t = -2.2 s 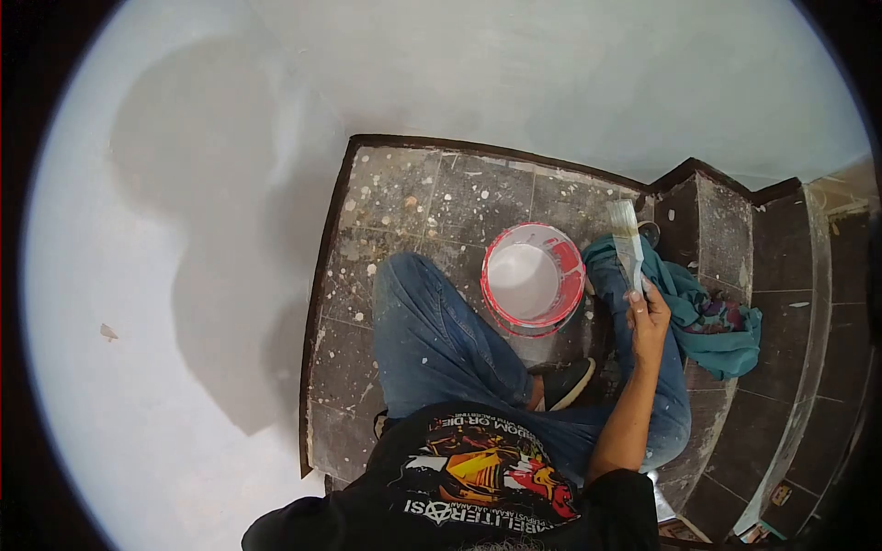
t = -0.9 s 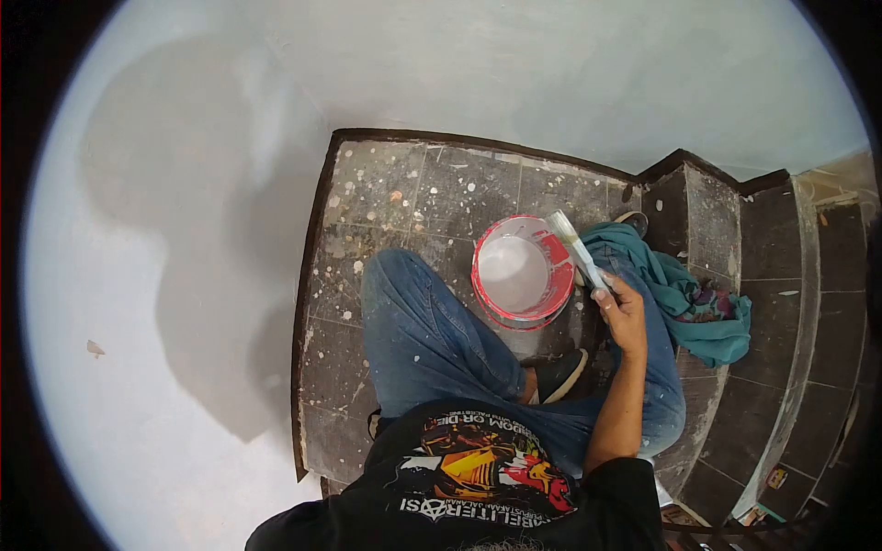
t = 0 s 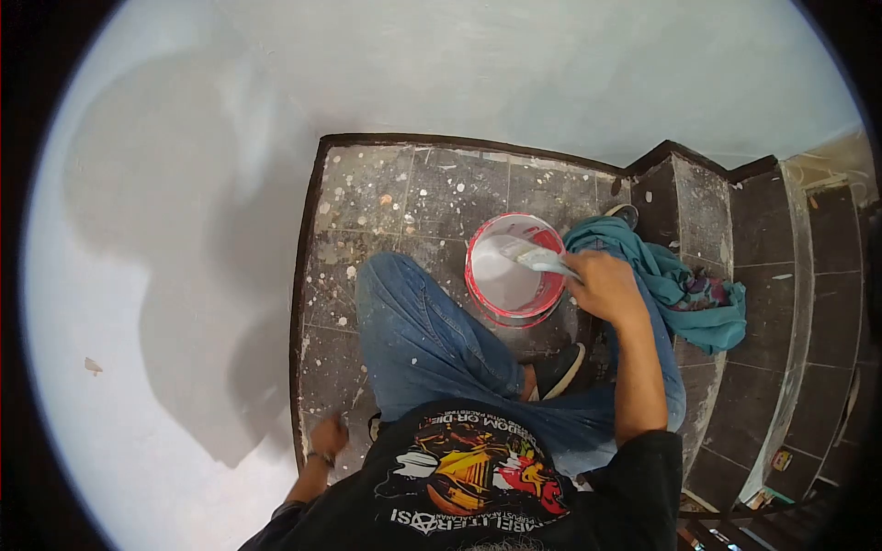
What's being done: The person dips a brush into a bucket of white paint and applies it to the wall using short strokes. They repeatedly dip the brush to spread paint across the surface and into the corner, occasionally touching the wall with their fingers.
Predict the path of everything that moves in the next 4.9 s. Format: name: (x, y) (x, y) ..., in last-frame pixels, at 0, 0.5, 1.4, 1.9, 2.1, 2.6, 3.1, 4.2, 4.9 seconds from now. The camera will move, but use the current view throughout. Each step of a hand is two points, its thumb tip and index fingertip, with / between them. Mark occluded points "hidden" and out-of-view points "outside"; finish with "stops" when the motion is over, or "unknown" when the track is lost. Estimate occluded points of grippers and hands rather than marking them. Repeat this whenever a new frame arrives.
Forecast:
paintbrush: (539, 259) (507, 255) (522, 261) (503, 259) (515, 262) (496, 268) (508, 273) (516, 170) (500, 130)
red and white paint bucket: (515, 269) (515, 269) (515, 269) (517, 268) (515, 268) (483, 257) stops
left hand: (341, 430)/(339, 419) (351, 275)/(336, 259) (324, 244)/(311, 232) (479, 242)/(475, 216) (478, 242)/(474, 214) (435, 240)/(422, 214) (354, 218)/(342, 203) (347, 267)/(326, 250) (348, 266)/(327, 250)
right hand: (573, 278)/(573, 265) (528, 269)/(526, 262) (553, 278)/(555, 276) (524, 273)/(522, 265) (543, 278)/(543, 269) (537, 280)/(532, 286) (527, 298)/(531, 291) (530, 206)/(519, 204) (505, 143)/(498, 144)

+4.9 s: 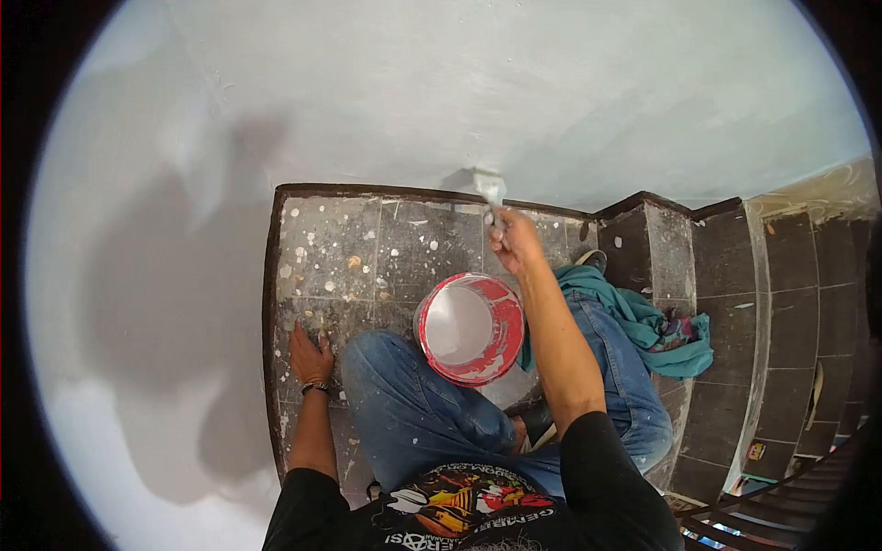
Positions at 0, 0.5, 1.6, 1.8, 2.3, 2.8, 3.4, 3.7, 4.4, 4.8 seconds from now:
paintbrush: (492, 196) (487, 220) (497, 223) (484, 218) (492, 198) (496, 227) (536, 161) (483, 209) (504, 169) (449, 211)
right hand: (497, 210)/(490, 211) (496, 232)/(489, 237) (508, 237)/(498, 240) (494, 229)/(485, 234) (504, 214)/(493, 217) (505, 238)/(494, 242) (552, 189)/(536, 192) (496, 224)/(487, 229) (527, 208)/(513, 211) (458, 221)/(452, 229)

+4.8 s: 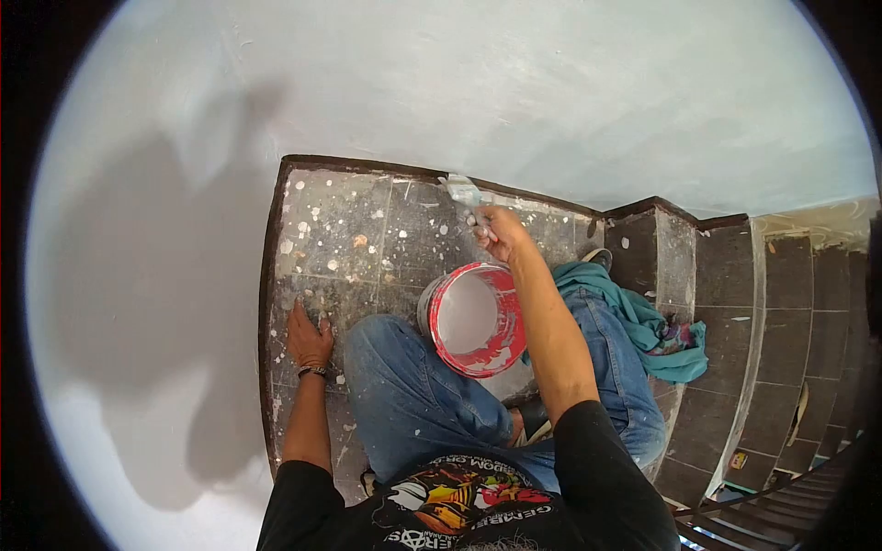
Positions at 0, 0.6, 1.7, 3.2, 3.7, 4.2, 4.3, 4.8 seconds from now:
paintbrush: (469, 197) (473, 185) (462, 193) (446, 188) (486, 189) (479, 197) (484, 193) (550, 166)
right hand: (477, 208)/(470, 216) (479, 194)/(473, 201) (470, 211)/(472, 215) (452, 202)/(456, 209) (491, 203)/(493, 209) (490, 212)/(493, 220) (491, 209)/(494, 217) (559, 190)/(556, 196)

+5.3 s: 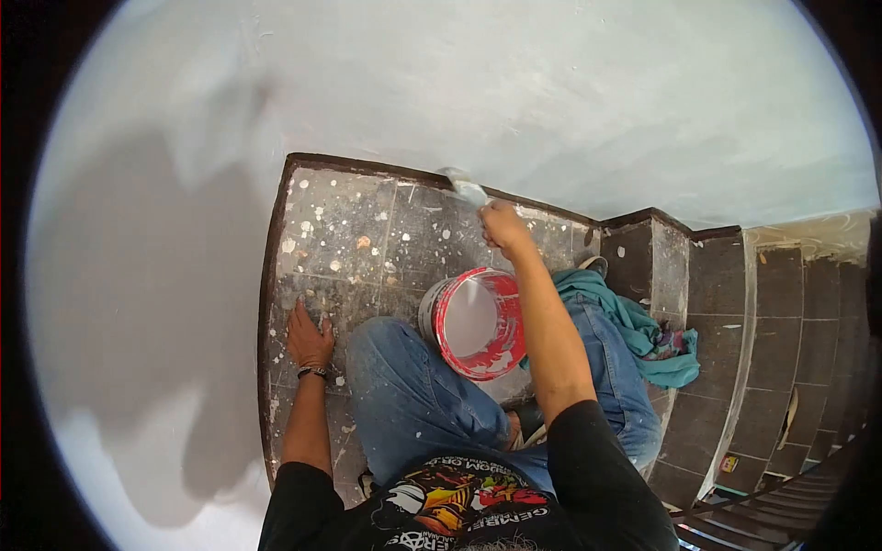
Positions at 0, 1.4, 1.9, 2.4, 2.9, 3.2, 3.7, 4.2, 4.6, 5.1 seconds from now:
paintbrush: (471, 193) (571, 177) (544, 311) (477, 306) (487, 343) (494, 340) (515, 325) (505, 309) (518, 332) (519, 337)
right hand: (478, 208)/(478, 217) (574, 196)/(577, 208) (584, 328)/(576, 311) (494, 323)/(495, 317) (517, 358)/(510, 344) (532, 360)/(523, 346) (547, 351)/(543, 355) (535, 332)/(531, 342) (540, 368)/(545, 350) (536, 367)/(544, 351)

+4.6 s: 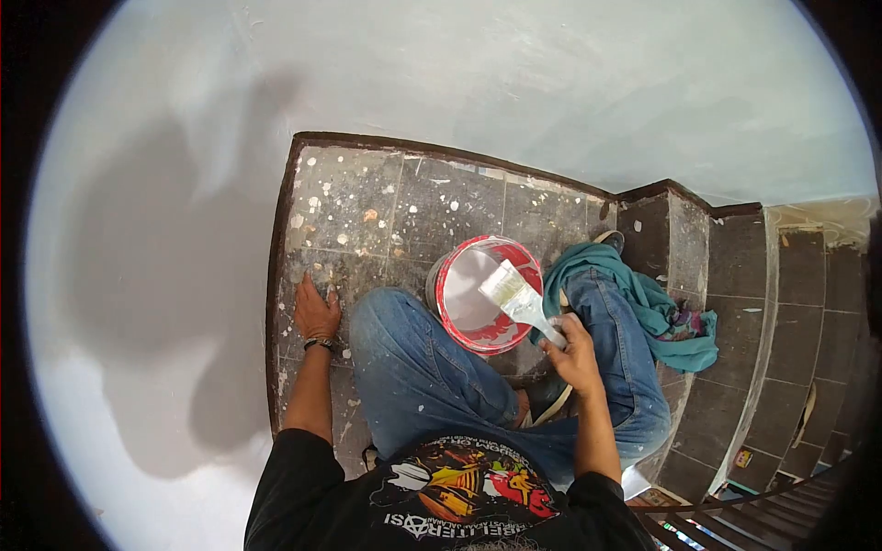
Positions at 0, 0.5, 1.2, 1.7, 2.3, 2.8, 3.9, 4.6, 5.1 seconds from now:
paintbrush: (522, 303) (523, 309) (447, 164) (448, 150) (472, 161) (444, 170) (441, 160) (437, 171) (446, 157)
red and white paint bucket: (485, 293) (485, 293) (485, 293) (485, 293) (497, 304) (508, 336) stops
left hand: (330, 293)/(304, 273) (329, 293)/(304, 273) (329, 292)/(303, 274) (331, 293)/(304, 274) (481, 267)/(472, 241) (401, 301)/(398, 271) (321, 312)/(299, 292) stops
right hand: (545, 342)/(551, 323) (540, 341)/(549, 324) (457, 185)/(454, 188) (461, 174)/(458, 177) (482, 182)/(474, 183) (446, 187)/(441, 189) (447, 177)/(442, 181) (443, 190)/(439, 191) (452, 171)/(448, 173)

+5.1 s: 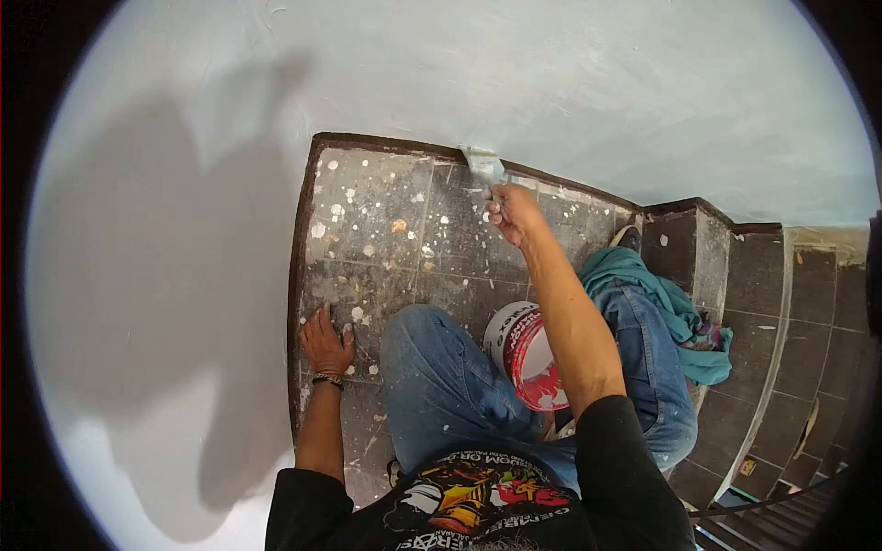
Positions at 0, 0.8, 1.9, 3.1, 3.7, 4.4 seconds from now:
paintbrush: (488, 171) (509, 167) (583, 112) (475, 133) (462, 173) (514, 187)
right hand: (494, 186)/(489, 188) (518, 183)/(511, 184) (600, 165)/(587, 160) (485, 172)/(479, 173) (474, 194)/(469, 197) (517, 207)/(512, 208)

